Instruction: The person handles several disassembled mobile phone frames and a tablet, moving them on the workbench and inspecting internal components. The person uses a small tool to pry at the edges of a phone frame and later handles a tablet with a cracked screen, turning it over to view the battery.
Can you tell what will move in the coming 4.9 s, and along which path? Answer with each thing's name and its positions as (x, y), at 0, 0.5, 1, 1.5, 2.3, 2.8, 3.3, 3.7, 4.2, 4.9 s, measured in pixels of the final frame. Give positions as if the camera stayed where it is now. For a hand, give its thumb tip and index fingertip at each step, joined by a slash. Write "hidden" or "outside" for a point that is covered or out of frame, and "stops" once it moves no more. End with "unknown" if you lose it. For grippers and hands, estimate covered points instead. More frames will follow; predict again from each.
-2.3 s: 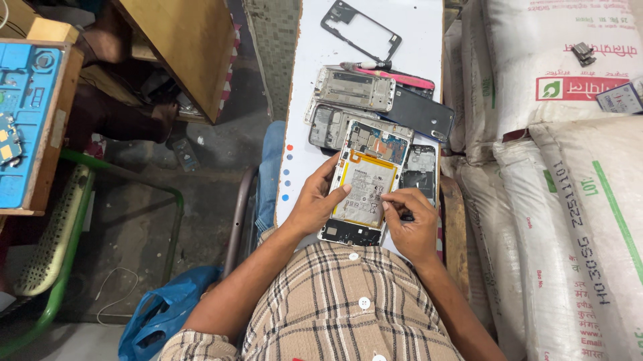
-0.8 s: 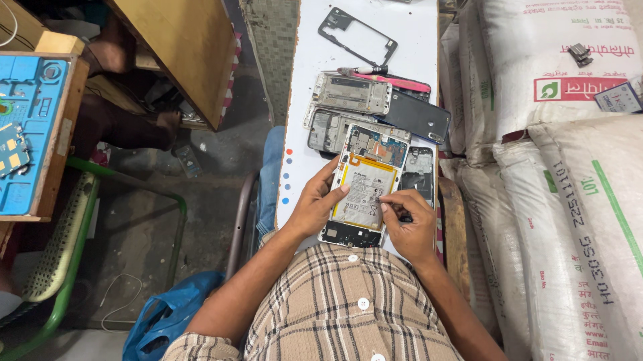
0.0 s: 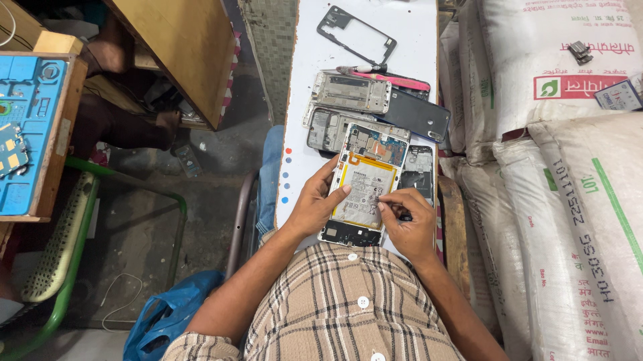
white tablet with cracked screen and exposed battery: (366, 185) (362, 181) (365, 159) (361, 202) (361, 197) (369, 197) (381, 195) (387, 195) (375, 193) (377, 188)
small thin metal pry tool: (378, 199) (381, 196) (399, 196) (433, 200) (421, 210) (414, 219) (401, 213) (393, 217) (383, 222) (420, 198)
left hand: (350, 188)/(345, 154) (347, 188)/(343, 155) (343, 193)/(359, 154) (361, 228)/(378, 199) (374, 244)/(370, 175) (360, 238)/(355, 172) (379, 242)/(357, 164) (381, 240)/(359, 163) (375, 237)/(346, 172) (374, 232)/(349, 161)
right hand: (380, 204)/(382, 198) (384, 203)/(387, 199) (402, 200)/(405, 197) (440, 207)/(443, 204) (427, 216)/(434, 201) (417, 224)/(423, 217) (403, 218)/(405, 212) (395, 228)/(397, 224) (388, 223)/(392, 215) (419, 203)/(421, 196)

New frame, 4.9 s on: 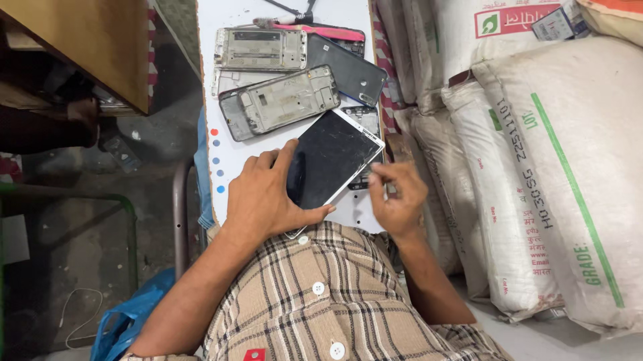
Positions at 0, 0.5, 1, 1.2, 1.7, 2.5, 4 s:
white tablet with cracked screen and exposed battery: (323, 165) (322, 169) (319, 168) (313, 166) (312, 167) (294, 182) (291, 178)
small thin metal pry tool: (371, 168) (392, 146) (389, 158) (388, 157) (383, 156) (352, 164) (355, 172)
left hand: (326, 214)/(289, 140) (324, 218)/(288, 144) (316, 219)/(290, 147) (310, 217)/(290, 148) (315, 220)/(298, 147) (294, 232)/(280, 155) (294, 230)/(271, 158)
right hand: (370, 174)/(372, 166) (394, 153)/(397, 147) (391, 165)/(393, 161) (390, 164)/(393, 160) (387, 162)/(387, 158) (355, 168)/(356, 163) (361, 178)/(360, 168)

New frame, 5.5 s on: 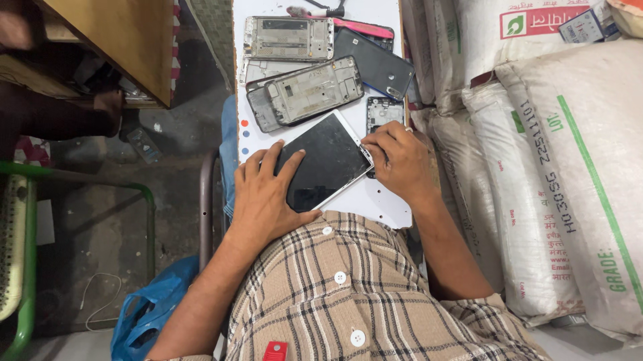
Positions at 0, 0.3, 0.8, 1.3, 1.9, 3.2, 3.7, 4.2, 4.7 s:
small thin metal pry tool: (362, 143) (377, 164) (382, 155) (378, 163) (368, 150) (358, 143) (355, 140) (369, 161) (372, 160)
right hand: (366, 145)/(366, 141) (381, 164)/(382, 161) (390, 158)/(388, 154) (382, 167)/(382, 161) (375, 154)/(376, 149) (363, 148)/(363, 140) (362, 142)/(358, 136) (376, 163)/(376, 161) (376, 162)/(379, 156)

